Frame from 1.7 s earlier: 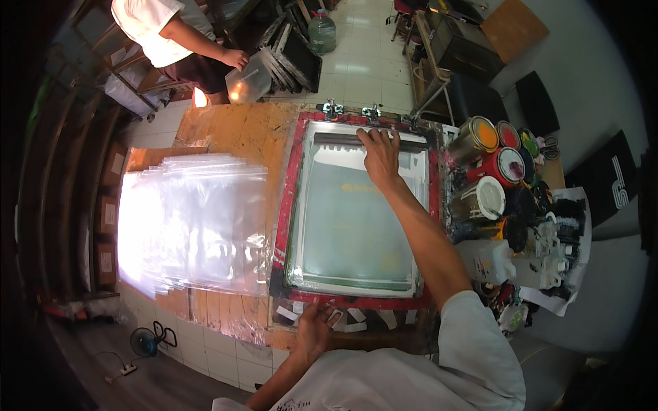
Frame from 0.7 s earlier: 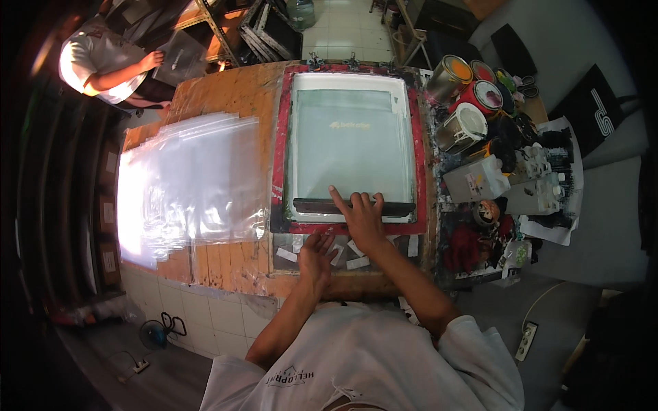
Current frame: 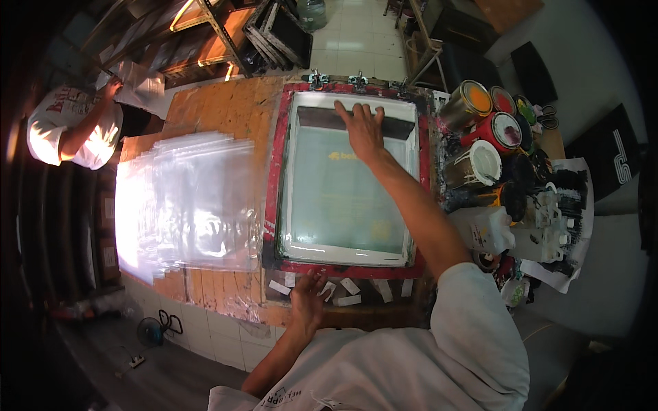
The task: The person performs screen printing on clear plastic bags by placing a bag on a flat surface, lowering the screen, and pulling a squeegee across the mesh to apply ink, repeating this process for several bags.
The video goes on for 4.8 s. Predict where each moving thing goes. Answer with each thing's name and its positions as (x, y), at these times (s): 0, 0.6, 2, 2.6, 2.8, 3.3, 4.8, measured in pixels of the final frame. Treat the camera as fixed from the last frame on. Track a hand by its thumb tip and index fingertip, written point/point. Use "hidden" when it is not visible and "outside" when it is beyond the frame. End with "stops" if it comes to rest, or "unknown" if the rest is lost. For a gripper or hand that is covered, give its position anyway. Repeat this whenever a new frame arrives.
dark squeegee: (357, 122) (352, 255) outside hidden hidden hidden (351, 214)
red-framed printing screen: (350, 179) (340, 186) (348, 67) (358, 79) (369, 84) (373, 82) (350, 176)
clear plastic zip bag: hidden hidden hidden (320, 185) (352, 180) (348, 181) hidden
left hand: (308, 273)/(314, 270) (306, 278)/(302, 274) (159, 188)/(153, 189) (365, 215)/(359, 188) (383, 219)/(381, 189) (361, 242)/(355, 218) (307, 265)/(313, 263)
right hand: (355, 121)/(338, 103) (334, 259)/(326, 231) outside outside/(382, 33) outside/(363, 17) outside (347, 216)/(331, 193)

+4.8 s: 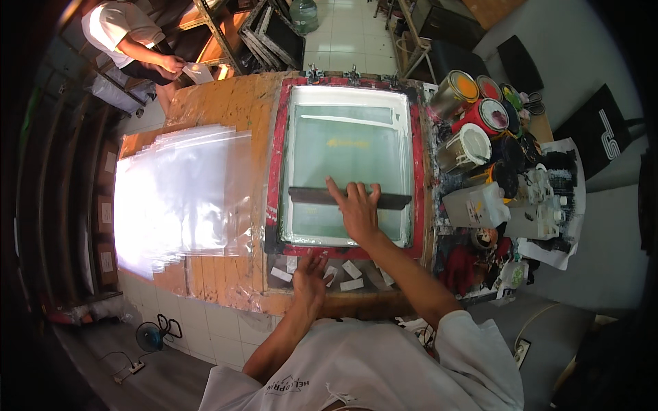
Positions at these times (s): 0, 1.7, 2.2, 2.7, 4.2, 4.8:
dark squeegee: (350, 198) hidden hidden outside hidden hidden
red-framed printing screen: (347, 162) hidden (388, 58) (335, 48) (367, 78) (334, 89)
clear plastic zip bag: hidden (346, 175) (317, 161) (182, 165) hidden hidden
clear plastic zip bag: hidden hidden hidden (192, 219) (342, 179) (333, 198)
left hand: (308, 250)/(313, 251) (305, 115)/(301, 108) (238, 133)/(236, 132) (228, 216)/(211, 199) (362, 229)/(356, 206) (273, 214)/(277, 206)

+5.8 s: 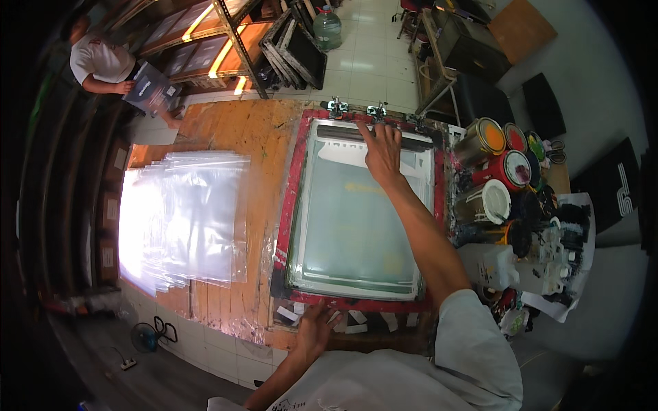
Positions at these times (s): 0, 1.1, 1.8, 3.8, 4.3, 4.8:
dark squeegee: (374, 137) (361, 264) (368, 197) hidden hidden hidden
left hand: (321, 301)/(325, 299) (320, 296)/(329, 286) (319, 301)/(326, 295) (178, 204)/(159, 202) (308, 263)/(272, 247) (306, 263)/(266, 251)
right hand: (375, 143)/(359, 121) (356, 266)/(344, 246) (363, 205)/(352, 171) unknown

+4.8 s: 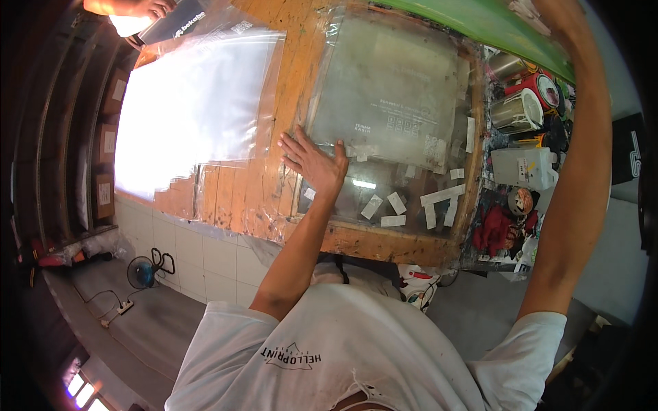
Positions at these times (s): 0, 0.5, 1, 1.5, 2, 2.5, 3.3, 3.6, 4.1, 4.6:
dark squeegee: hidden hidden hidden outside hidden hidden hidden (463, 94) (399, 160) (409, 72)
red-framed printing screen: hidden (490, 26) (465, 6) outside outside outside outside (444, 58) (403, 95) (403, 95)
clear plastic zip bag: (221, 98) (221, 98) (221, 98) (252, 106) (355, 87) (405, 93) (407, 95) hidden hidden hidden
left hand: (338, 146)/(294, 129) (340, 143)/(285, 130) (286, 156)/(274, 141) (248, 144)/(221, 137) (391, 124)/(380, 95) (414, 149)/(408, 121) (410, 161)/(405, 131) (388, 164)/(374, 134) (346, 173)/(353, 179) (348, 182)/(353, 184)

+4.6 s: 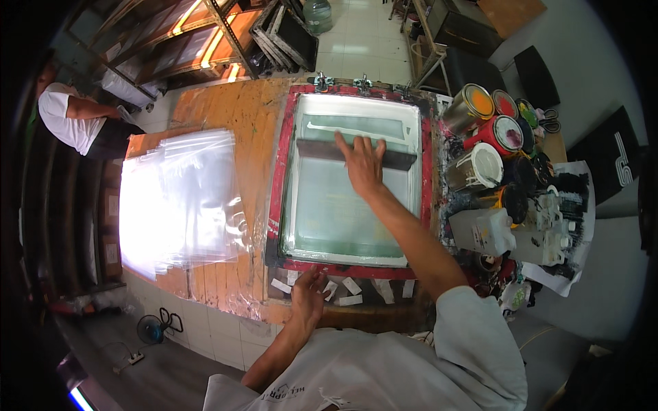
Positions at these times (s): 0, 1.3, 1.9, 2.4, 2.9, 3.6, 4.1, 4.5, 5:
dark squeegee: (356, 155) (354, 208) hidden hidden hidden hidden hidden (362, 205) (351, 245)
red-framed printing screen: (353, 179) (350, 161) (376, 97) (392, 59) (367, 55) (356, 71) (349, 80) (359, 159) (351, 180)
clear plastic zip bag: hidden hidden (353, 185) (261, 170) (184, 172) hidden hidden hidden hidden
clear plastic zip bag: hidden hidden hidden hidden (242, 204) (357, 177) (352, 185) (339, 250) (339, 250)
left hand: (309, 269)/(315, 268) (279, 247)/(282, 216) (312, 121)/(310, 114) (186, 171)/(185, 171) (301, 223)/(290, 201) (363, 233)/(357, 209) (362, 246)/(356, 223) (329, 263)/(319, 235) (306, 259)/(312, 260)
right hand: (351, 156)/(338, 134) (320, 210)/(338, 158) unknown

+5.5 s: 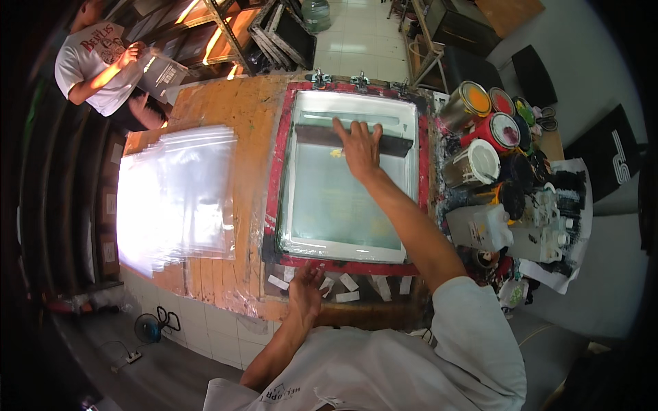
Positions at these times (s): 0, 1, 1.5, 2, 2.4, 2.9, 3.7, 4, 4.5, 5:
dark squeegee: (354, 140) (342, 191) (346, 97) (347, 18) outside outside hidden hidden (376, 130) (352, 231)
red-framed printing screen: (347, 176) (326, 177) (366, 116) (394, 74) (362, 49) (368, 57) (356, 65) (343, 71) (369, 153) (350, 178)
clear plastic zip bag: (335, 244) (335, 244) (349, 184) (312, 174) (181, 173) (181, 173) hidden hidden hidden hidden
clear plastic zip bag: hidden hidden hidden hidden (212, 221) (244, 220) (350, 178) (348, 178) (338, 199) hidden
left hand: (306, 263)/(309, 265) (280, 245)/(289, 225) (306, 126)/(307, 120) (230, 144)/(228, 142) (176, 222)/(166, 221) (275, 225)/(256, 209) (359, 229)/(350, 205) (361, 240)/(352, 215) (354, 242)/(338, 214) (303, 255)/(313, 257)
right hand: (350, 143)/(336, 120) (332, 191)/(337, 145) unknown

